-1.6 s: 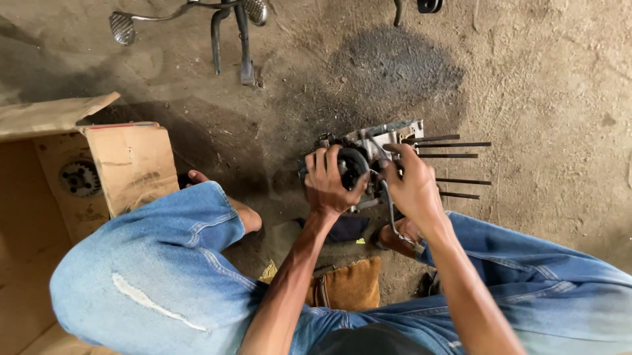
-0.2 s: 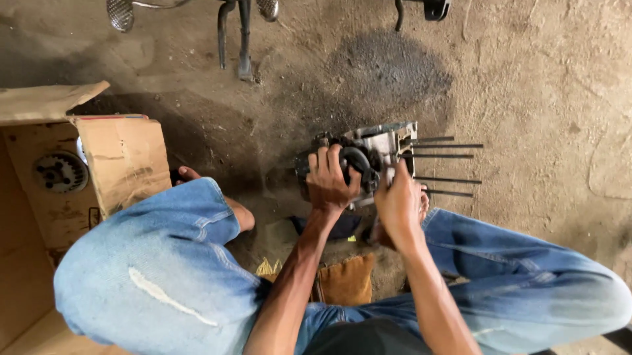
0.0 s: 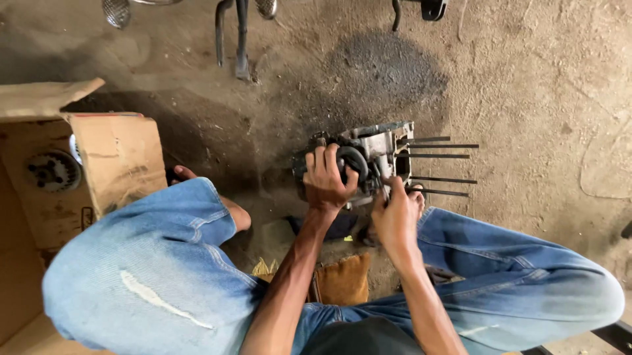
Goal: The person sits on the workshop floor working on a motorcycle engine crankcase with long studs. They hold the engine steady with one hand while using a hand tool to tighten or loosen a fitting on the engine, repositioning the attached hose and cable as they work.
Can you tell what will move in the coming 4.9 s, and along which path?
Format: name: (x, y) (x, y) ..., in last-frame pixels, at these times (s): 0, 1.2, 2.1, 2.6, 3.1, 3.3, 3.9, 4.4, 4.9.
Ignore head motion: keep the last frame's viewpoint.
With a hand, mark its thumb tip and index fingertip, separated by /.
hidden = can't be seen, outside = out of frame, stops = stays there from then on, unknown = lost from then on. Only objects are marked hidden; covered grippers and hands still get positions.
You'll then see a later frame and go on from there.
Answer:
metal pliers: (385, 191) (381, 180) (404, 150) (398, 137) (397, 134) (398, 132) (416, 119) (392, 135) (429, 106)
right hand: (381, 186)/(386, 176) (380, 182)/(387, 167) (405, 155)/(409, 142) (402, 143)/(395, 136) (396, 132)/(387, 124) (396, 136)/(391, 128) (410, 126)/(407, 124) (400, 137)/(386, 130) (437, 100)/(420, 102)

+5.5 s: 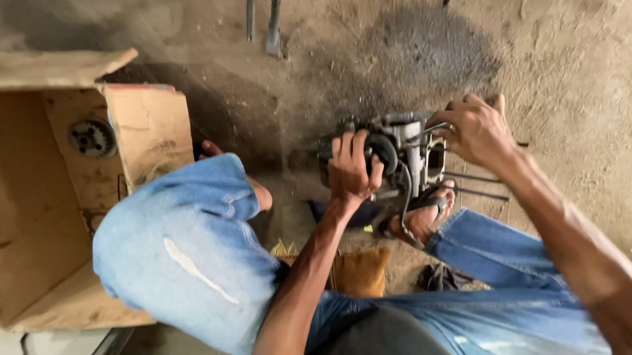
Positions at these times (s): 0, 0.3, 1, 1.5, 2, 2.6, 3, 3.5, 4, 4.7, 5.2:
metal pliers: (439, 126) (428, 140) (416, 162) (416, 161) (412, 168) (410, 164) (409, 155) (416, 161) (419, 166) (418, 151) (431, 139)
right hand: (430, 131)/(429, 124) (419, 141)/(417, 135) (415, 168)/(414, 149) (410, 168)/(412, 152) (407, 164)/(411, 145) (407, 167)/(408, 149) (407, 158)/(409, 151) (407, 163)/(411, 152) (412, 158)/(416, 150) (409, 155)/(412, 146) (425, 144)/(434, 133)

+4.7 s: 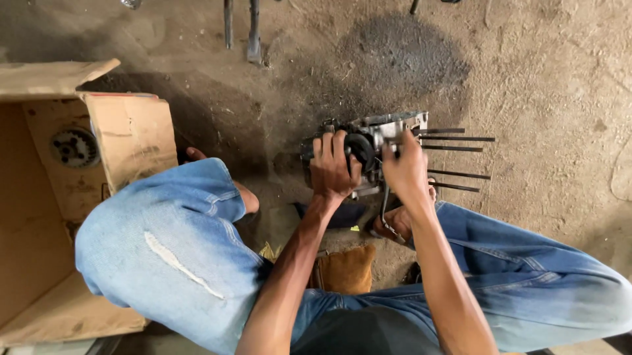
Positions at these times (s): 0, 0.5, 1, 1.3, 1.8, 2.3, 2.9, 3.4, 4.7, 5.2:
metal pliers: (397, 148) (408, 136) (399, 174) (398, 175) (392, 154) (417, 143) (376, 206) (370, 202) (377, 200) (368, 205)
left hand: (351, 156)/(342, 132) (352, 156)/(342, 134) (349, 154)/(341, 132) (349, 154)/(341, 133) (346, 154)/(339, 133) (334, 153)/(331, 128) (339, 187)/(323, 146) (344, 184)/(329, 145) (345, 181)/(333, 144) (341, 177)/(330, 144)
right hand: (388, 153)/(391, 143) (402, 141)/(411, 130) (394, 171)/(403, 163) (392, 174)/(399, 167) (390, 154)/(400, 150) (415, 153)/(424, 145) (372, 213)/(373, 194) (368, 205)/(370, 187) (371, 201)/(376, 188) (366, 205)/(369, 192)

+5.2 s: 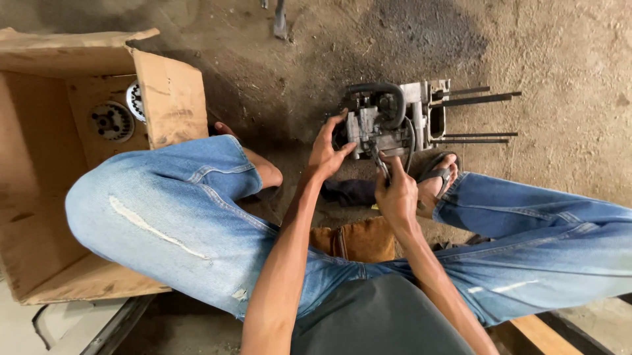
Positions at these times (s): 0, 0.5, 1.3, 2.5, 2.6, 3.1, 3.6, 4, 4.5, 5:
metal pliers: (383, 169) (381, 144) (379, 149) (377, 129) (377, 151) (378, 129) (385, 166) (378, 152) (386, 164) (383, 159)
left hand: (356, 145)/(345, 112) (359, 143)/(344, 116) (358, 140)/(343, 112) (363, 152)/(343, 107) (361, 157)/(344, 111) (364, 154)/(342, 110) (365, 154)/(344, 108) (363, 152)/(343, 106) stops
right hand: (381, 169)/(384, 156) (378, 153)/(384, 138) (385, 152)/(392, 147) (375, 134)/(383, 121) (376, 145)/(387, 121) (377, 139)/(382, 124) (381, 163)/(381, 152) (375, 151)/(378, 139) (385, 166)/(390, 150) (377, 155)/(384, 147)

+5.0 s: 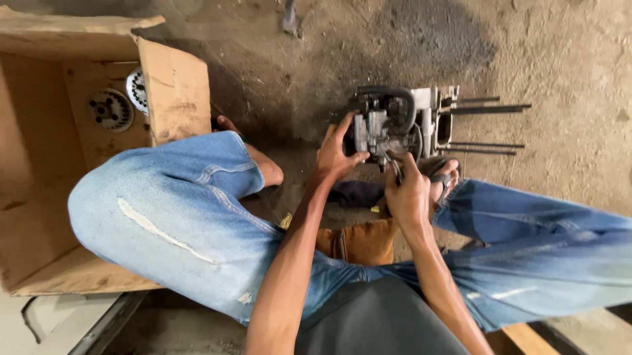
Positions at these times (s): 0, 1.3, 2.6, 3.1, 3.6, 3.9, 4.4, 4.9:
metal pliers: (394, 168) (388, 158) (388, 169) (385, 167) (388, 144) (389, 145) (393, 175) (393, 164)
left hand: (369, 156)/(352, 112) (370, 158)/(355, 115) (366, 146)/(357, 112) (364, 146)/(351, 116) stops
right hand: (388, 163)/(396, 155) (392, 160)/(393, 152) (390, 169)/(390, 146) (386, 169)/(385, 146) (387, 149)/(388, 128) (389, 153)/(388, 129) (389, 180)/(385, 161) (389, 168)/(388, 147)

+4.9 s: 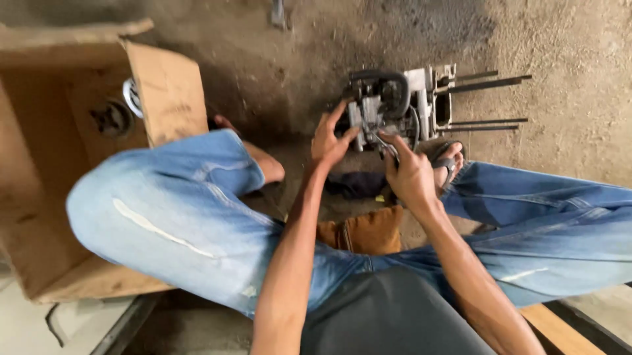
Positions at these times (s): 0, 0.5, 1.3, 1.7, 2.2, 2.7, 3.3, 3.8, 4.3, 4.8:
metal pliers: (388, 148) (393, 160) (390, 162) (391, 178) (388, 173) (369, 151) (373, 150) (372, 158) (372, 146) (374, 166)
right hand: (385, 152)/(382, 130) (394, 155)/(391, 142) (390, 161)/(384, 147) (387, 182)/(385, 170) (390, 180)/(388, 171) (367, 153)/(370, 142) (371, 156)/(375, 146) (370, 164)/(373, 148) (370, 148)/(374, 134) (375, 171)/(381, 162)

